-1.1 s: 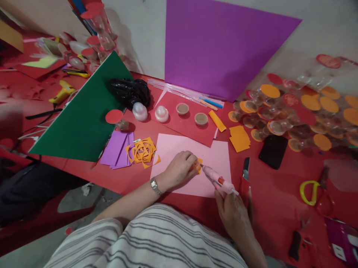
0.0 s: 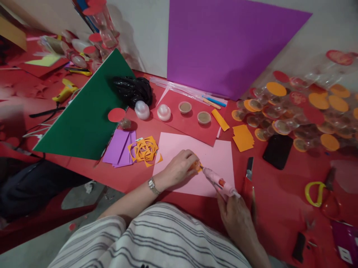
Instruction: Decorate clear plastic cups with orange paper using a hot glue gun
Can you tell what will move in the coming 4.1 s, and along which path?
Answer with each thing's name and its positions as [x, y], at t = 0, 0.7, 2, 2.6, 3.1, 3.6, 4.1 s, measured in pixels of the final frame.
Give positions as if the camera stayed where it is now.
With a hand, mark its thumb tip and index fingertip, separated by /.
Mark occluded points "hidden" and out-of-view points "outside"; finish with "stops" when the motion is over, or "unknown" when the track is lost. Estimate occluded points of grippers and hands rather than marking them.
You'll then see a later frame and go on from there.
pink hot glue gun: [220, 182] [223, 186] [223, 185] [217, 179] [228, 180] [220, 187] [219, 179]
left hand: [197, 170]/[198, 165] [195, 177]/[200, 161] [196, 179]/[197, 163] [199, 178]/[195, 167] [193, 176]/[199, 167] [198, 180]/[194, 167] [195, 175]/[196, 168]

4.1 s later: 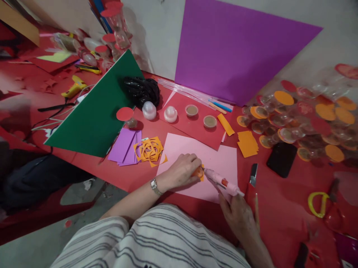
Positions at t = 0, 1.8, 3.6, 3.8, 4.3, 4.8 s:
pink hot glue gun: [223, 183] hidden [221, 184] [230, 187] [225, 189] [223, 184]
left hand: [199, 178]/[200, 171] [202, 187]/[200, 172] [200, 181]/[199, 172] [196, 178]/[204, 170] [200, 182]/[199, 170] [200, 179]/[199, 170]

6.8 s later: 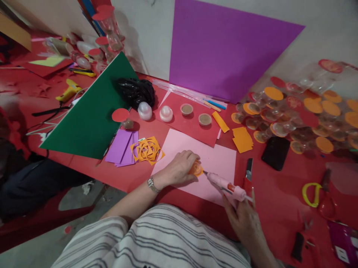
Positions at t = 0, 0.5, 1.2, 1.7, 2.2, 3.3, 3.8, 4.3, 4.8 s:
pink hot glue gun: [227, 187] [219, 176] [228, 185] [231, 189] [225, 188] [284, 195] [279, 193] [277, 192] [271, 185]
clear plastic cup on orange paper square: [196, 169] [197, 169] [198, 168] [198, 166] [201, 165] [199, 164] [199, 169] [192, 159] [189, 162]
left hand: [198, 181]/[200, 162] [198, 176]/[197, 167] [197, 175]/[198, 166] [199, 172]/[202, 163] [201, 175]/[205, 167] [199, 168]/[198, 157] [198, 172]/[197, 162] [192, 164]/[193, 154] [194, 168]/[191, 150]
right hand: [224, 199]/[227, 194] [217, 189]/[222, 198] [225, 199]/[228, 195] [226, 199]/[227, 196] [221, 198]/[223, 194] [277, 199]/[284, 205] [276, 198]/[279, 203] [279, 203]/[284, 206] [248, 191]/[248, 183]

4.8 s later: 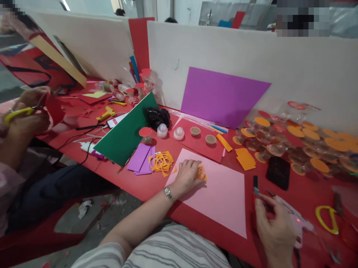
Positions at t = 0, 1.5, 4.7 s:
clear plastic cup: [178, 132] [178, 130] [195, 152]
left hand: [204, 182]/[202, 165] [178, 133]/[179, 124] [197, 158]/[196, 147]
right hand: [258, 199]/[258, 197] [219, 173]/[217, 173] unknown

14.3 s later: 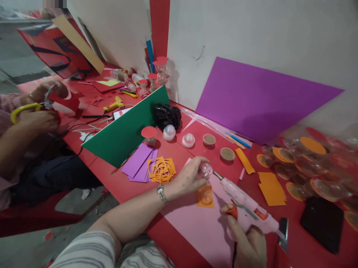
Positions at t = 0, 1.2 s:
left hand: [203, 180]/[208, 165] [215, 181]/[212, 166]

